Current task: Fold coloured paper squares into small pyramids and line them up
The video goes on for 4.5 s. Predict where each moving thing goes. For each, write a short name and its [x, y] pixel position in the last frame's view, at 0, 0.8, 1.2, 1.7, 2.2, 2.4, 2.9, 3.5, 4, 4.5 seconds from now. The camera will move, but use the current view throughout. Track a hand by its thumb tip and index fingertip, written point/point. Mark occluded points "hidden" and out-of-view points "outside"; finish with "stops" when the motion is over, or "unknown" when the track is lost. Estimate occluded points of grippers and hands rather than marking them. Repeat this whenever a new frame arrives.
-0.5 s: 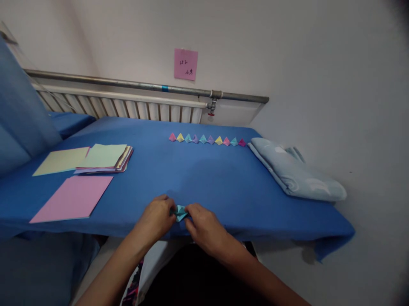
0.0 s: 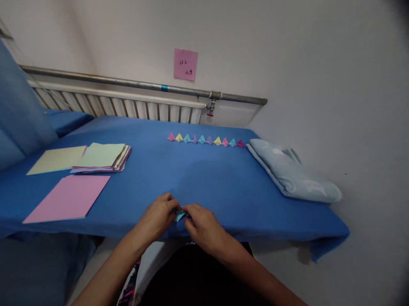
light blue folded paper pyramid: [180, 215] [179, 212] [178, 215] [180, 215] [177, 212] [174, 213] [175, 213] [176, 213] [174, 197] [176, 185]
left hand: [171, 212]/[180, 212] [172, 209]/[177, 212] [173, 209]/[176, 213] [174, 210]/[177, 213] [159, 208]/[164, 204] [162, 215]/[167, 210] [166, 212]/[168, 213] [159, 209]/[162, 205] [156, 202]/[158, 199] [163, 188]/[164, 187]
right hand: [188, 218]/[180, 215] [184, 213]/[181, 209] [190, 218]/[182, 216] [190, 216]/[181, 213] [189, 204]/[185, 206] [179, 210]/[175, 210] [172, 209]/[174, 213] [196, 207]/[189, 208] [186, 201]/[182, 203] [206, 167]/[202, 167]

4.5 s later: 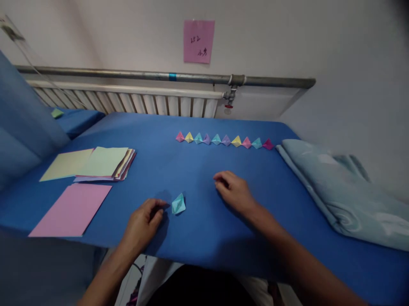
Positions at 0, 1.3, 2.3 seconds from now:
light blue folded paper pyramid: [178, 204] [181, 202] [174, 165]
left hand: [162, 209]/[165, 205] [181, 204]/[177, 206] [171, 164]/[169, 174]

